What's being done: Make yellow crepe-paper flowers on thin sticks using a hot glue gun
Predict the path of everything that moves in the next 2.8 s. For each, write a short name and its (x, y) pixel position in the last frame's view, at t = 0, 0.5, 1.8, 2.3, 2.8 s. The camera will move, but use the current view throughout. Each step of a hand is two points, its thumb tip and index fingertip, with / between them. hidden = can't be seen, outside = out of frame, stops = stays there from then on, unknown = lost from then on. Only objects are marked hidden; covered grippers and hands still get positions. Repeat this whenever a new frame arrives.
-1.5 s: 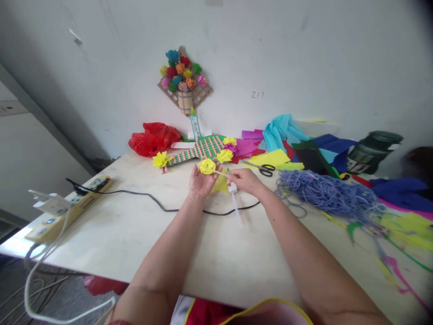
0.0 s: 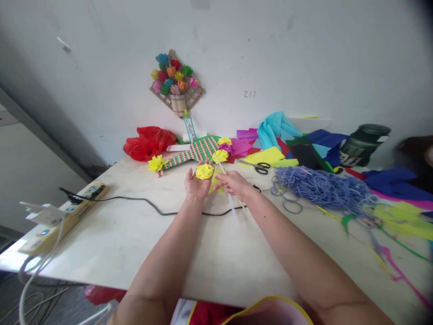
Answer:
thin wooden stick: (231, 185) (235, 186) (227, 171) stops
right hand: (216, 175)/(218, 179) (219, 171)/(219, 176) (228, 172)/(235, 180) stops

